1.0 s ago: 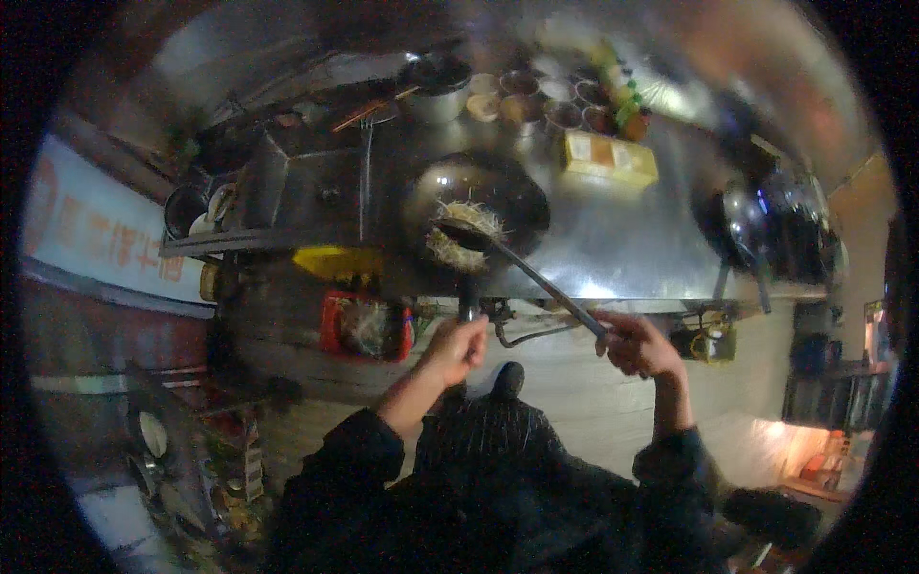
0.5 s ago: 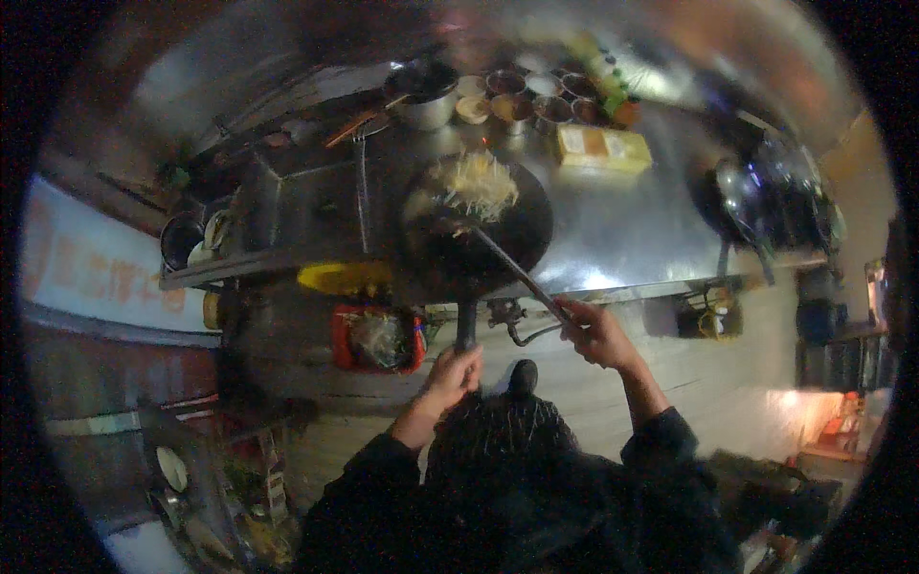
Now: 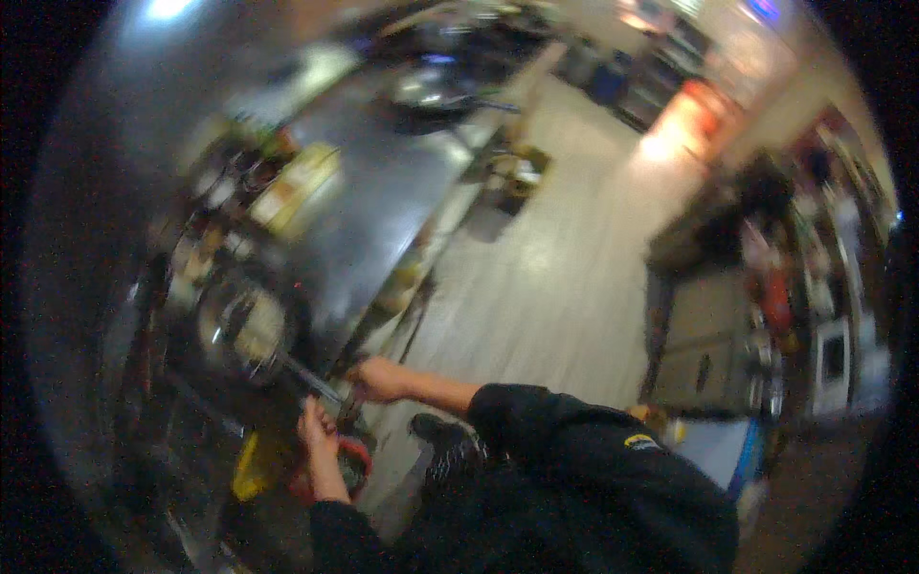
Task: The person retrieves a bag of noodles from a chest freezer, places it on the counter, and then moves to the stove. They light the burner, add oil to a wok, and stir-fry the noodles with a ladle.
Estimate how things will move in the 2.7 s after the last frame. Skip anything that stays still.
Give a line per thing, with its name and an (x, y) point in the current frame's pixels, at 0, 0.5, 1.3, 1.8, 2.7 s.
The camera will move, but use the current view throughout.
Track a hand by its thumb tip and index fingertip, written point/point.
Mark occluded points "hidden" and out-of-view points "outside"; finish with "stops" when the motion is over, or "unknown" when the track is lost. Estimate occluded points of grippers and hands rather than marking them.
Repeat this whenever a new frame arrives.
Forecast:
left hand: (308, 398)/(313, 404) (404, 412)/(403, 422) (561, 309)/(558, 313) (586, 211)/(583, 217) (580, 101)/(580, 109)
right hand: (360, 392)/(354, 381) (578, 416)/(574, 409) (672, 360)/(665, 360) (688, 261)/(685, 263) (656, 122)/(653, 123)

